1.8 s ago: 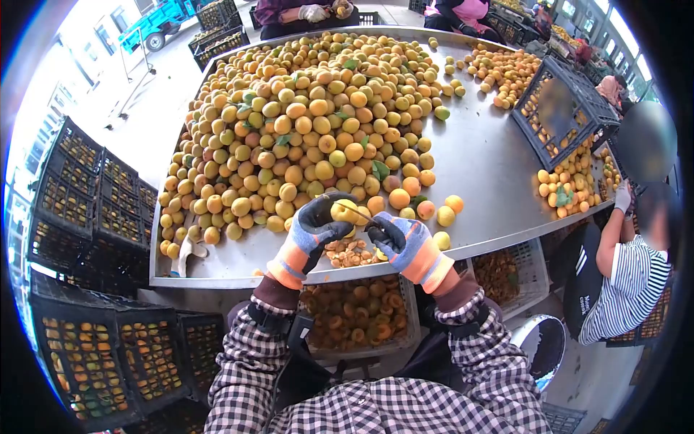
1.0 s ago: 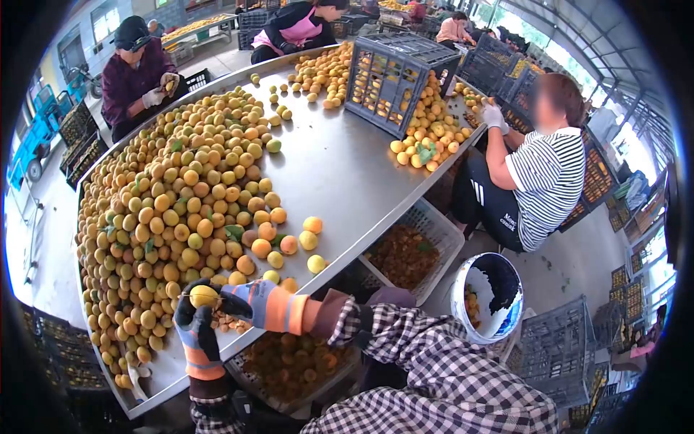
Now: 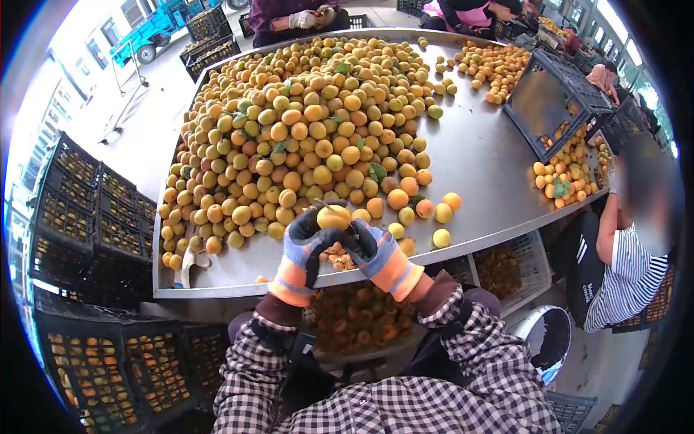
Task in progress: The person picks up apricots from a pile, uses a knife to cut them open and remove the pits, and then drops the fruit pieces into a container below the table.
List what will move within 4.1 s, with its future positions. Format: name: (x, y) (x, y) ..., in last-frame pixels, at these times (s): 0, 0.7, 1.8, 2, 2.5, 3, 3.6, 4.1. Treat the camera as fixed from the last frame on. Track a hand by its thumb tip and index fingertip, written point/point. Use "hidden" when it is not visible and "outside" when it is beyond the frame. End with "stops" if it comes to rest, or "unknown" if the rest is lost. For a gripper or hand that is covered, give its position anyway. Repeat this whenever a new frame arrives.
curved paring knife: (345, 219) (340, 212) (338, 213) (349, 208) (386, 209) (430, 181) (423, 167) hidden
yellow apricot: (333, 218) (337, 213) (334, 215) (337, 214) (335, 228) (363, 237) (361, 235) hidden
left hand: (340, 231)/(337, 205) (324, 215)/(347, 215) (341, 229)/(334, 211) (335, 229)/(336, 205) (334, 234)/(345, 212) (375, 248)/(377, 229) (372, 241)/(371, 224) (367, 231)/(370, 214)
right hand: (341, 249)/(342, 232) (341, 247)/(343, 230) (340, 242)/(343, 211) (344, 232)/(346, 211) (378, 226)/(370, 207) (403, 177)/(392, 172) (414, 159)/(399, 174) (376, 226)/(370, 203)

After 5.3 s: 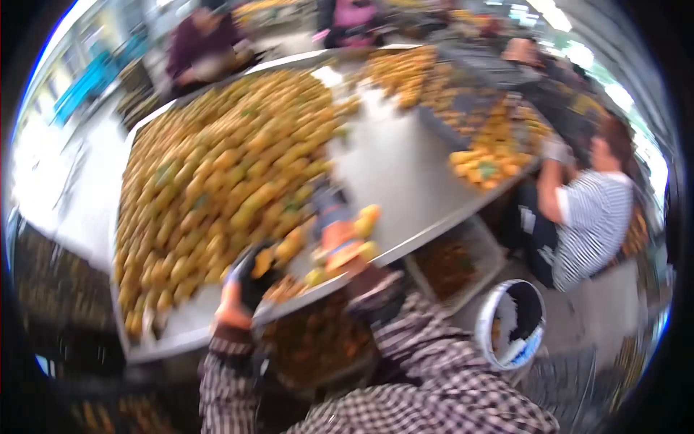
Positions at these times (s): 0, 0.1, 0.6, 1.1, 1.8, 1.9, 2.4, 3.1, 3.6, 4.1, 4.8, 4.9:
curved paring knife: hidden (320, 182) (286, 233) (316, 202) (292, 235) (281, 248) (274, 257) (266, 255) (265, 250) (256, 242) (255, 249) (254, 250)
greenish-yellow apricot: (316, 277) (316, 277) (316, 277) (315, 276) (268, 250) (260, 252) (256, 259) (254, 258) (255, 253) (253, 248) stops
left hand: (263, 261)/(268, 247) (245, 251)/(264, 245) (264, 260)/(279, 256) (319, 281)/(307, 270) (273, 258)/(265, 236) (268, 264)/(258, 236) (264, 274)/(254, 244) (251, 265)/(249, 242) (253, 259)/(256, 241) (235, 249)/(266, 245) (250, 255)/(253, 240) (247, 256)/(252, 241)
right hand: (304, 209)/(306, 199) (296, 204)/(295, 202) (283, 256)/(278, 241) (301, 226)/(300, 213) (295, 256)/(289, 245) (291, 266)/(285, 254) (288, 275)/(282, 265) (274, 280)/(268, 267) (270, 275)/(266, 261) (261, 269)/(267, 257) (259, 273)/(255, 244) (256, 273)/(252, 247)

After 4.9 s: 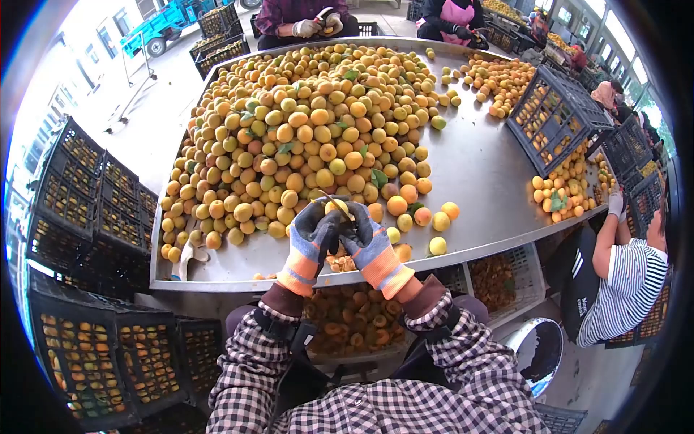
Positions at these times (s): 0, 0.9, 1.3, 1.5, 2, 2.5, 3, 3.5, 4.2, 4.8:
curved paring knife: (343, 212) (367, 224) (427, 190) (437, 184) (432, 195) (424, 178) (420, 180) (418, 187) (407, 208) (399, 225)
greenish-yellow apricot: (336, 209) (340, 212) (347, 229) (358, 236) (364, 242) (364, 238) (368, 233) (365, 230) hidden hidden
left hand: (335, 215)/(343, 202) (328, 217)/(331, 191) (355, 237)/(360, 215) (366, 243)/(371, 225) (373, 252)/(372, 232) (371, 248)/(368, 230) (369, 241)/(370, 222) (363, 239)/(363, 220) (369, 273)/(370, 272) (393, 257)/(393, 249)
right hand: (338, 235)/(340, 208) (352, 242)/(351, 218) (396, 193)/(391, 187) (411, 177)/(403, 174) (402, 190)/(389, 182) (405, 172)/(392, 175) (408, 171)/(401, 181) (407, 176)/(399, 184) (403, 232)/(409, 222) (410, 237)/(408, 231)

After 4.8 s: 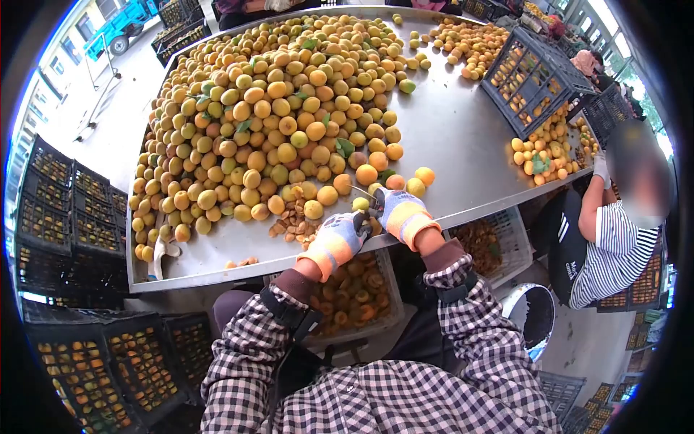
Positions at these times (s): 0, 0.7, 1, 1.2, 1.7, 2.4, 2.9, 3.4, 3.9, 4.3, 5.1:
curved paring knife: (370, 195) (423, 160) (404, 173) (384, 186) (350, 171) (320, 206) (310, 206) (312, 205) (307, 196) (300, 201) (296, 198)
orange apricot: (372, 226) hidden hidden hidden (320, 200) (298, 203) (294, 205) (295, 207) (293, 199) stops
yellow apricot: (415, 188) (415, 188) (393, 199) (365, 213) (350, 219) stops
yellow-orange apricot: (424, 176) (409, 184) (404, 186) (381, 203) (341, 200) stops
left hand: (366, 229)/(365, 222) (347, 255)/(358, 246) (348, 240)/(358, 232) (343, 227)/(346, 210) (330, 220)/(322, 181) (312, 221)/(307, 191) (301, 217)/(303, 190) (295, 216)/(309, 195) (282, 200)/(303, 189) (272, 198)/(297, 194) (290, 200)/(294, 190)
right hand: (382, 207)/(381, 201) (424, 181)/(421, 163) (409, 194)/(407, 180) (383, 210)/(390, 188) (356, 194)/(352, 190) (333, 227)/(334, 219) (323, 226)/(321, 215) (323, 231)/(314, 219) (315, 228)/(305, 214) (303, 229)/(302, 218) (303, 226)/(298, 189)

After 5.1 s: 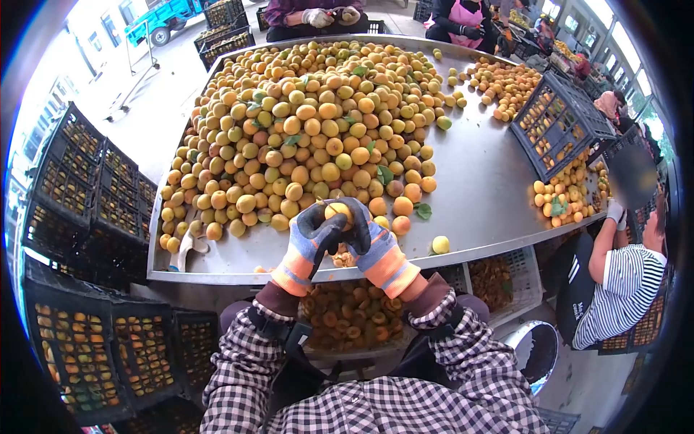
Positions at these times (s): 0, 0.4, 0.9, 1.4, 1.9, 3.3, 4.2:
curved paring knife: (342, 216) (367, 196) (359, 223) (439, 180) (415, 180) hidden (385, 217)
orange apricot: (337, 215) (342, 209) (350, 227) (358, 233) (368, 234) hidden hidden
pale green apricot: (440, 245) (440, 245) (440, 245) (440, 245) (440, 245) hidden (359, 222)
left hand: (338, 216)/(341, 208) (325, 222)/(338, 198) (347, 235)/(352, 212) (366, 243)/(366, 226) (381, 245)/(378, 221) (380, 271)/(385, 257) (357, 234)/(363, 210)
right hand: (343, 242)/(345, 207) (359, 218)/(363, 192) (356, 244)/(349, 214) (420, 176)/(416, 162) (386, 183)/(390, 170) (436, 244)/(445, 233) (369, 239)/(373, 205)

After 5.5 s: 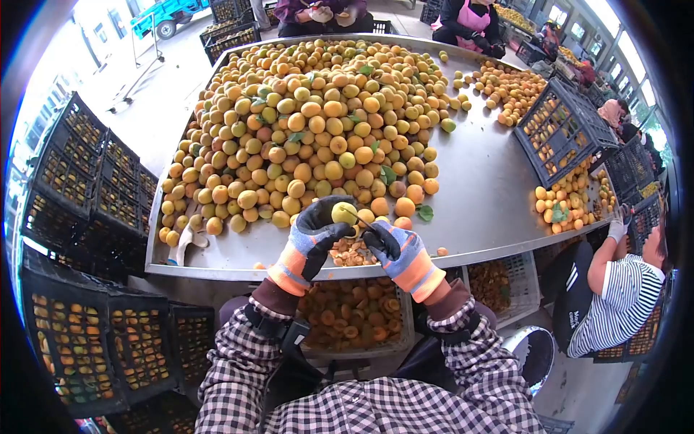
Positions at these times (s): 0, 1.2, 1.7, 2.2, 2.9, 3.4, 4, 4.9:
curved paring knife: (364, 222) (352, 220) (356, 224) (353, 213) (350, 210) (353, 210) (358, 210) (450, 178)
pale green apricot: (344, 214) (343, 216) (364, 212) (391, 215) (383, 213) (360, 213) (358, 212) (374, 234)
left hand: (346, 225)/(346, 199) (345, 225)/(351, 205) (347, 217)/(352, 206) (354, 209)/(370, 208) (359, 213)/(362, 199) (352, 218)/(352, 205) (338, 228)/(346, 205) (368, 233)/(381, 222)
right hand: (367, 245)/(369, 232) (356, 246)/(356, 234) (357, 246)/(358, 226) (350, 241)/(354, 219) (357, 228)/(367, 201) (358, 237)/(360, 199) (355, 233)/(356, 198) (431, 174)/(418, 170)

